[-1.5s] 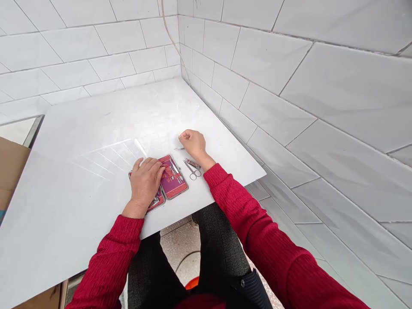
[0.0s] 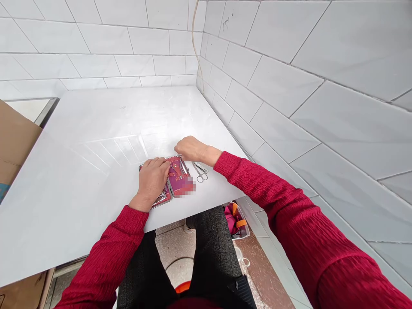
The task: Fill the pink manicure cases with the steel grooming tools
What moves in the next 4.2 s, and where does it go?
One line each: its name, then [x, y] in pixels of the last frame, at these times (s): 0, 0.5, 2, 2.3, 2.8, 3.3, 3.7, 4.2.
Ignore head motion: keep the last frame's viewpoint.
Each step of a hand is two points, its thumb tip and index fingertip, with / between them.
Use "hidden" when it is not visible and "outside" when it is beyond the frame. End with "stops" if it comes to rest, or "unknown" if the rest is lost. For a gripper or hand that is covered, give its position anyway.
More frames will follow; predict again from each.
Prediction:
large steel nail clipper: [200, 167] [200, 167] [200, 167] [196, 166] [193, 165] [182, 180] [175, 184] [178, 177]
steel cuticle nipper: [178, 154] [175, 158] hidden [177, 167] stops
left hand: [170, 165]/[171, 168] [170, 167]/[173, 169] [160, 165]/[164, 169] [152, 172]/[156, 174] [146, 177]/[151, 175] [175, 180]/[177, 184] [172, 180]/[171, 193] [153, 170]/[158, 172]
right hand: [183, 154]/[181, 157] [180, 158]/[177, 159] [202, 165]/[200, 168] [198, 169]/[200, 166] [199, 166]/[201, 171] [177, 187]/[183, 187] [176, 191]/[178, 186] [177, 183]/[179, 185]

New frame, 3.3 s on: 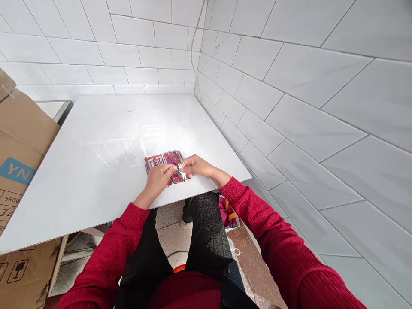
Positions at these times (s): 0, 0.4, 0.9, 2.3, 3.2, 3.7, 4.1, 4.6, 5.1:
large steel nail clipper: [181, 167] [175, 171] [177, 166] [172, 168] stops
left hand: [176, 167]/[177, 172] [173, 167]/[172, 178] [158, 158]/[161, 161] [150, 166]/[154, 169] stops
right hand: [177, 172]/[182, 173] [176, 177]/[178, 173] [177, 171]/[179, 173] [174, 170]/[177, 175] [171, 176]/[166, 160] [170, 173]/[168, 167] [194, 160]/[193, 159] [195, 172]/[195, 170] [201, 172]/[202, 172]

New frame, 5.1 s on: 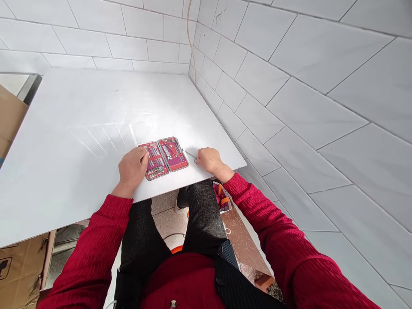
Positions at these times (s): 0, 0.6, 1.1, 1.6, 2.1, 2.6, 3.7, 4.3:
small steel scissors: [192, 156] [187, 164] [184, 168] [182, 165] [180, 162] [177, 160] [179, 157] hidden
left hand: [146, 154]/[150, 157] [143, 153]/[143, 147] [140, 151]/[145, 146] [142, 155]/[146, 151] [142, 157]/[147, 155] [143, 156]/[148, 154] [150, 182]/[149, 172] [158, 182]/[153, 173]
right hand: [198, 160]/[199, 159] [191, 167]/[191, 167] [187, 172]/[190, 171] [186, 172]/[189, 171] [179, 169]/[185, 165] [177, 167]/[181, 166] [194, 160]/[192, 162] [169, 174]/[163, 168]

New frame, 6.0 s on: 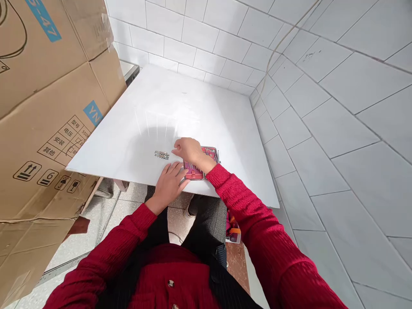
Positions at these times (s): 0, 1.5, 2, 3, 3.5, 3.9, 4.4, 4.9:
thin steel pick: hidden [189, 156] [187, 150] [166, 149] stops
steel cuticle pusher: hidden hidden hidden [177, 151] [166, 145] stops
right hand: [174, 150]/[176, 150] [186, 155]/[186, 157] [183, 143]/[186, 145] [182, 143]/[181, 141] [168, 142]/[165, 145] [197, 148]/[198, 151] [195, 153]/[196, 155] [193, 156]/[195, 153]

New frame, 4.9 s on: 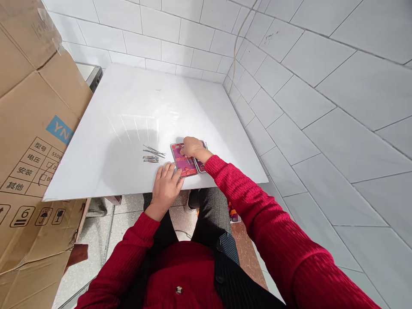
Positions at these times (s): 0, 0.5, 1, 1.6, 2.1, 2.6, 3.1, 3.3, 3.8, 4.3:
slim steel grooming tool: [181, 152] [178, 149] [175, 145] [154, 148] [157, 149] [157, 149] [157, 149] [157, 149] [157, 149] hidden
slim steel grooming tool: hidden hidden hidden hidden hidden [185, 152] [185, 152] [185, 151] [178, 146] hidden
right hand: [182, 154]/[184, 151] [181, 152]/[182, 148] [175, 143]/[178, 141] [154, 147]/[154, 147] [189, 148]/[189, 149] [186, 150]/[187, 150] unknown

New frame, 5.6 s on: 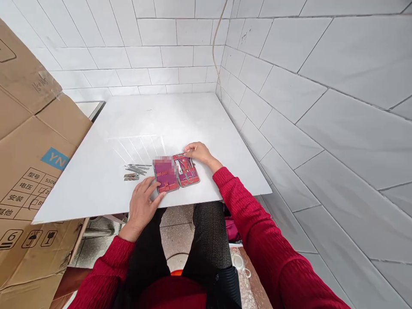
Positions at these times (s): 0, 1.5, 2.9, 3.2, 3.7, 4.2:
large steel nail clipper: [179, 167] [179, 167] [179, 167] [181, 172] [206, 163] hidden
right hand: [185, 155]/[184, 153] [189, 151]/[190, 154] [177, 172]/[185, 174] [184, 179]/[188, 180] [208, 167]/[210, 171] [189, 163]/[190, 165]

